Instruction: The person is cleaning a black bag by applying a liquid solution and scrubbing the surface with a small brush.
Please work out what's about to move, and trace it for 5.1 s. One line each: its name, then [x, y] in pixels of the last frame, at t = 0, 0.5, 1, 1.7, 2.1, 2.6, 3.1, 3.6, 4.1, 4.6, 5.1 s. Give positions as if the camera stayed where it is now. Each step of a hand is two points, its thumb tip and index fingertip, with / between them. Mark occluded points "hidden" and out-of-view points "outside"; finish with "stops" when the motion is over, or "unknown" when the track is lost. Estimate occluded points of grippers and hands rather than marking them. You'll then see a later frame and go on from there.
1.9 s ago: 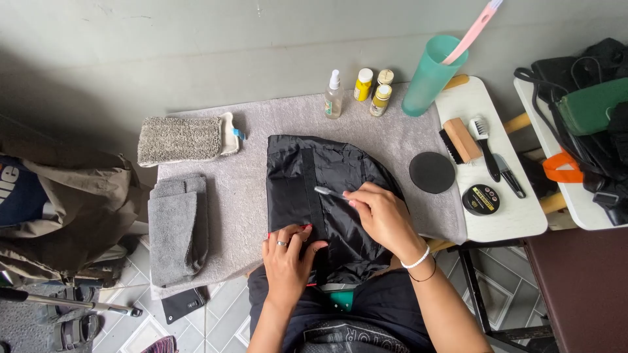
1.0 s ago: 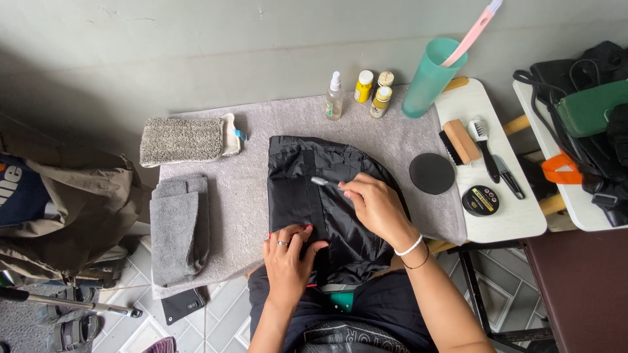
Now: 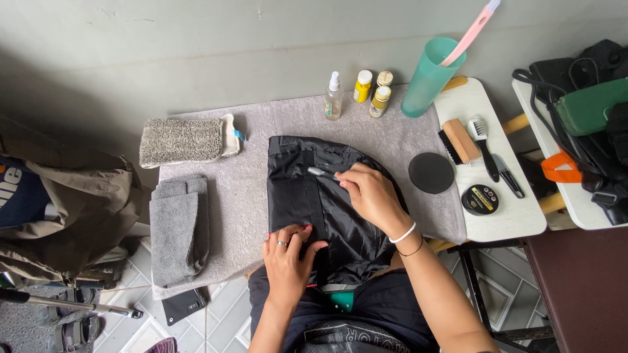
clear toothbrush with gray bristles: [338, 177] [342, 165] [336, 169] [330, 169] [333, 186] [339, 177] [358, 175] [459, 60] [471, 62] [343, 203] [347, 212]
right hand: [344, 180]/[336, 179] [347, 170]/[342, 166] [342, 171]/[335, 169] [335, 171]/[327, 168] [338, 187]/[332, 186] [346, 182]/[336, 178] [365, 183]/[356, 172] [485, 60]/[470, 72] [484, 59]/[473, 74] [354, 203]/[344, 204] [354, 211]/[348, 213]

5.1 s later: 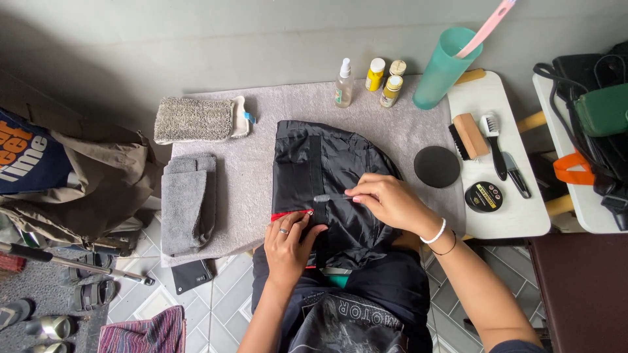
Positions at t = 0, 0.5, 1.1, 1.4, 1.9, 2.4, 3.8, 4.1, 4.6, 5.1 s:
clear toothbrush with gray bristles: [348, 197] [343, 207] [346, 199] [346, 192] [344, 205] [349, 198] [345, 171] [405, 130] [394, 142] [394, 142]
right hand: [354, 197]/[349, 199] [350, 205]/[342, 209] [352, 198]/[348, 201] [352, 192]/[348, 195] [351, 203]/[344, 207] [355, 197]/[350, 200] [353, 173]/[345, 169] [416, 143]/[408, 129] [420, 176]/[440, 149] [423, 177]/[439, 171]

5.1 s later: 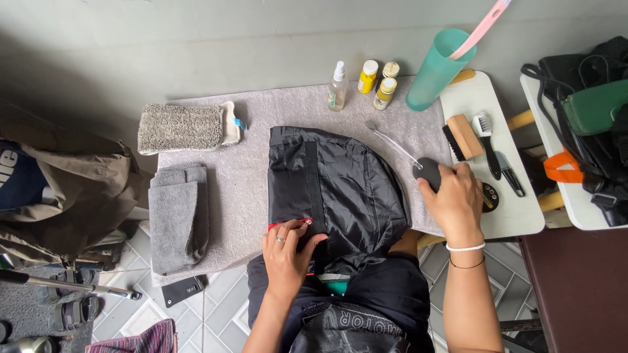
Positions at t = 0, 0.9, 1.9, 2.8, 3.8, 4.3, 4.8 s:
round black sponge pad: [429, 174] [325, 195] [312, 192] [306, 162] [311, 221] [309, 184] [309, 166]
right hand: [421, 181]/[437, 174] [325, 195]/[322, 190] [316, 192]/[312, 195] [311, 157]/[306, 163] [329, 217]/[322, 218] [325, 179]/[315, 180] [322, 160]/[312, 161]

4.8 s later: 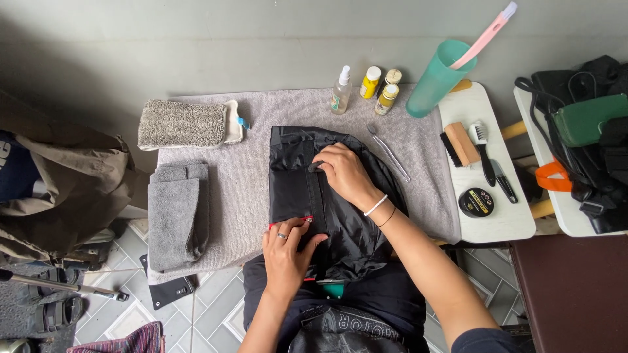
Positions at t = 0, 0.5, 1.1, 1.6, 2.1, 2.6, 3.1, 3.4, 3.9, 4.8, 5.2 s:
round black sponge pad: [317, 166] [315, 141] [331, 222] [316, 165] [316, 143] [321, 207] [310, 151] [298, 168] [288, 145] [274, 145] [278, 161]
right hand: [323, 162]/[314, 163] [316, 133]/[313, 137] [335, 220]/[326, 221] [322, 162]/[316, 165] [319, 142]/[316, 141] [327, 202]/[321, 205] [318, 148]/[310, 149] [298, 168]/[296, 166] [297, 140]/[291, 145] [282, 141]/[277, 146] [275, 162]/[274, 160]

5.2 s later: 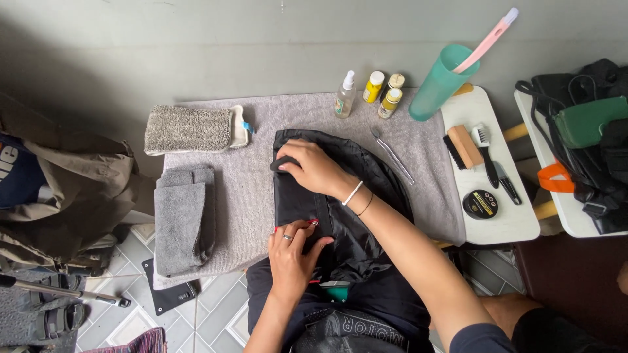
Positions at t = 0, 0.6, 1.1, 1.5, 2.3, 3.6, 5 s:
black bag with red zippers: [337, 208] [338, 206] [335, 205] [338, 208] [336, 208] [338, 209] [346, 227]
round black sponge pad: [285, 163] [297, 158] [312, 189] [304, 147] [292, 170] [392, 153] [433, 173]
left hand: [330, 237]/[314, 229] [330, 238]/[312, 232] [331, 236]/[315, 230] [330, 237]/[313, 232] [330, 235]/[315, 228] [330, 237]/[315, 228] [294, 246]/[284, 243]
right hand: [281, 164]/[280, 161] [292, 158]/[291, 155] [314, 189]/[312, 188] [310, 145]/[306, 145] [296, 167]/[292, 171] [385, 147]/[390, 139] [395, 250]/[413, 229]

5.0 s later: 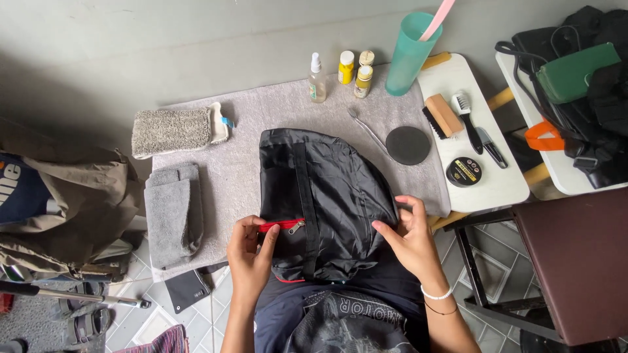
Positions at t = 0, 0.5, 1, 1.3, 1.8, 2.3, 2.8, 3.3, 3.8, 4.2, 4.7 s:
black bag with red zippers: [325, 206] [324, 214] [324, 219] [335, 238] [339, 248] [337, 210] [324, 202] [325, 204] [326, 207] [329, 205] [324, 199]
clear toothbrush with gray bristles: [370, 132] [370, 132] [370, 132] [370, 132] [370, 132] [370, 132] [370, 132] [370, 132] [370, 132] [367, 127] [366, 119]
left hand: [275, 228]/[265, 226] [265, 236]/[247, 227] [314, 225]/[347, 146] [330, 213]/[330, 193] [308, 250]/[304, 235] [276, 143]/[275, 146] [280, 148]/[274, 136] [301, 163]/[303, 143] [295, 174]/[279, 153] [302, 180]/[278, 155] [302, 182]/[277, 153]
right hand: [377, 224]/[394, 202] [383, 204]/[379, 190] [370, 235]/[357, 228] [385, 249]/[378, 238] [386, 235]/[378, 235] [379, 161]/[376, 158] [321, 171]/[315, 141] [320, 173]/[315, 143] [321, 174]/[317, 145] [348, 139]/[344, 136] [366, 126]/[369, 120]

